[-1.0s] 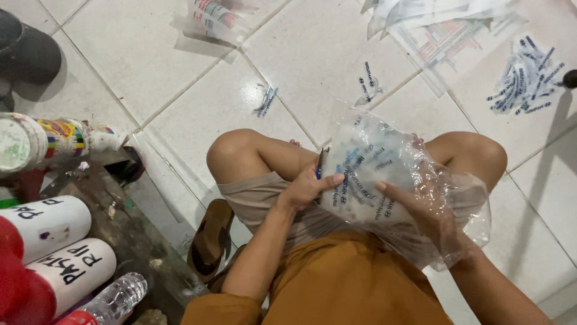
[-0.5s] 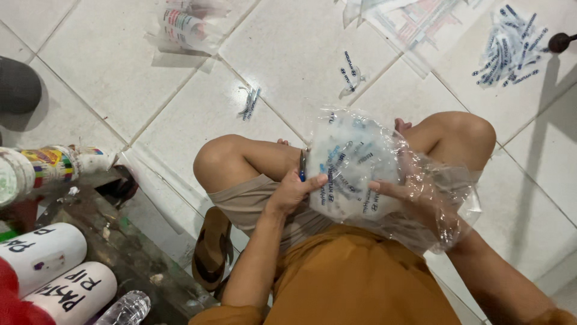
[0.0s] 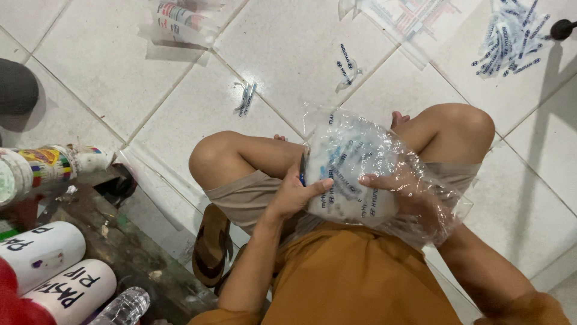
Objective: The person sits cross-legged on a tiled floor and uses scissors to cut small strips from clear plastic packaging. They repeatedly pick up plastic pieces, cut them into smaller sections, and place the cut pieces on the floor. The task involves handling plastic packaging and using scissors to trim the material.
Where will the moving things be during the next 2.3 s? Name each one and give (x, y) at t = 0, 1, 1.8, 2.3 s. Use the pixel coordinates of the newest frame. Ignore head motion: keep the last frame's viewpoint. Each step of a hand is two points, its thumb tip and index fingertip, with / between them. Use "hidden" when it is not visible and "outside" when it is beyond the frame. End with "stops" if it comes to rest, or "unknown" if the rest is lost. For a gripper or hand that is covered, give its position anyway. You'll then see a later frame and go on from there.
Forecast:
clear plastic bag: (383, 176) (308, 183) (320, 194) (294, 181)
bundle of printed plastic labels: (352, 176) (332, 191) (308, 197) (364, 220)
small blue scissors: (302, 171) (220, 183) (232, 182) (215, 165)
left hand: (336, 179)/(330, 161) (245, 173)/(246, 166) (244, 162)/(255, 161) (225, 147)/(239, 153)
right hand: (356, 174)/(383, 122) (320, 169)/(338, 144) (304, 199)/(313, 196) (367, 216)/(362, 203)

